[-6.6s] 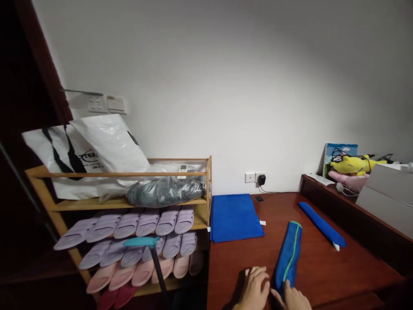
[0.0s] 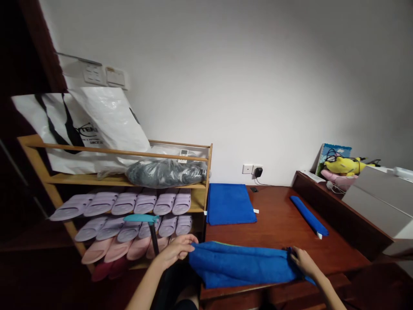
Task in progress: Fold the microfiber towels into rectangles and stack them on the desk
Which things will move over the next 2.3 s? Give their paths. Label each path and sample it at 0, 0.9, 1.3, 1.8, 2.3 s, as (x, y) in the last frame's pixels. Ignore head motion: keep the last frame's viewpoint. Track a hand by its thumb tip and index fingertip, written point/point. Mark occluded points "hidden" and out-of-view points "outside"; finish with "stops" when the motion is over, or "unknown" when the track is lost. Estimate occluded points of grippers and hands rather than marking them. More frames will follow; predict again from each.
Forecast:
blue towel with green trim: (247, 265) (246, 260) (251, 260) (253, 257) (250, 249)
left hand: (194, 250)/(195, 244) (204, 242)/(201, 242) (204, 244)/(197, 245) (198, 228)/(195, 229) (195, 218)/(194, 220)
right hand: (290, 253)/(291, 256) (299, 253)/(298, 248) (310, 249)/(310, 253) (321, 239)/(319, 240) (307, 224)/(309, 226)

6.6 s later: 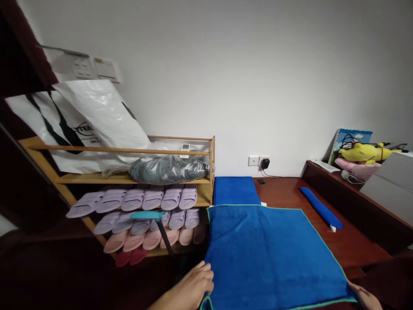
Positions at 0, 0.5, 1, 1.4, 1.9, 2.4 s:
blue towel with green trim: (271, 254) (269, 250) (267, 248) (267, 247) (269, 244) (271, 240)
left hand: (201, 292)/(205, 303) (207, 255)/(209, 257) (214, 257)/(212, 261) (215, 260)/(222, 239) (236, 257)/(242, 239) (241, 255)/(247, 237)

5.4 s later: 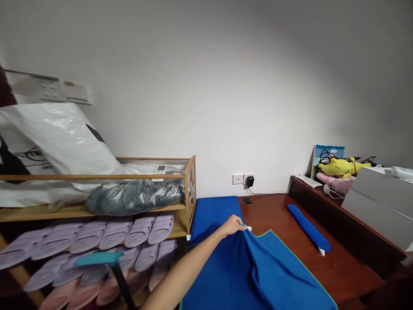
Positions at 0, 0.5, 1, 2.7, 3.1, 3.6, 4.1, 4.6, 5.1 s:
blue towel with green trim: (255, 274) (279, 293) (243, 290) outside (231, 307) (230, 271) (230, 271) (239, 308) outside
folded plain blue towel: (215, 216) (215, 216) (215, 216) (215, 216) (215, 216) (215, 216) (217, 217) (223, 226) (215, 305)
left hand: (248, 226)/(243, 228) (208, 229)/(207, 226) (171, 225)/(180, 218) (132, 294)/(134, 295) (186, 254)/(178, 263) (188, 241)/(191, 238) (214, 249)/(212, 234) (221, 266)/(217, 247) (205, 297)/(205, 289)

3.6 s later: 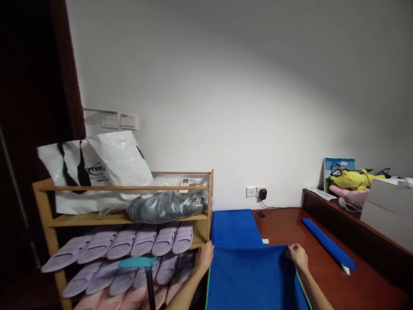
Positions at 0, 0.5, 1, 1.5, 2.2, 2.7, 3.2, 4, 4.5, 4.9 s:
blue towel with green trim: (254, 280) (253, 281) outside outside outside (261, 269) (261, 257) (254, 266) (249, 271) (251, 271)
folded plain blue towel: (236, 229) (239, 222) (244, 232) (245, 308) stops
left hand: (212, 248)/(214, 246) (236, 258)/(233, 243) (244, 274)/(239, 256) (234, 301)/(232, 295) (214, 270)/(213, 272) (216, 234)/(212, 237) (214, 224)/(211, 230) (218, 224)/(218, 225) (228, 234)/(223, 226) (233, 241)/(230, 232)
right hand: (287, 245)/(286, 246) (260, 255)/(261, 243) (269, 270)/(270, 256) outside/(320, 305) (330, 270)/(329, 272) (312, 234)/(315, 241) (317, 226)/(315, 229) (281, 228)/(281, 228) (262, 235)/(268, 226) (257, 241)/(260, 234)

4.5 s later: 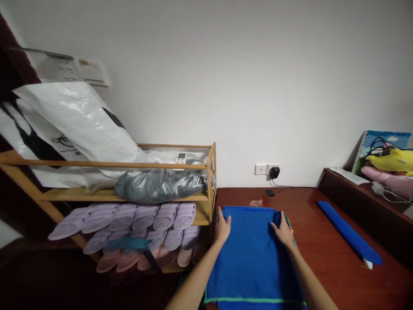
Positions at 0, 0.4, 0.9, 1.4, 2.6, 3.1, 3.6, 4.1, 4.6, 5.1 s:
blue towel with green trim: (254, 257) (255, 255) (256, 254) (258, 257) (252, 214) (252, 213) (252, 211) (253, 216) (258, 285) outside
folded plain blue towel: (252, 306) (252, 306) (252, 306) (251, 309) (250, 244) (251, 242) (257, 238) (261, 245) outside outside
rolled blue towel with white tag: (348, 232) (348, 232) (348, 232) (348, 232) (348, 232) (348, 232) (348, 232) (349, 254) (359, 278) (359, 278)
left hand: (231, 216)/(225, 207) (237, 224)/(234, 214) (237, 229)/(237, 217) (236, 276)/(240, 254) (235, 239)/(242, 227) (235, 239)/(239, 226) (240, 239)/(239, 224) (246, 248)/(243, 232) outside outside
right hand: (271, 221)/(278, 211) (264, 225)/(267, 216) (261, 235)/(264, 222) (262, 286)/(265, 260) (258, 241)/(259, 225) (265, 240)/(264, 225) (353, 258)/(356, 258) (339, 280)/(348, 287) outside outside

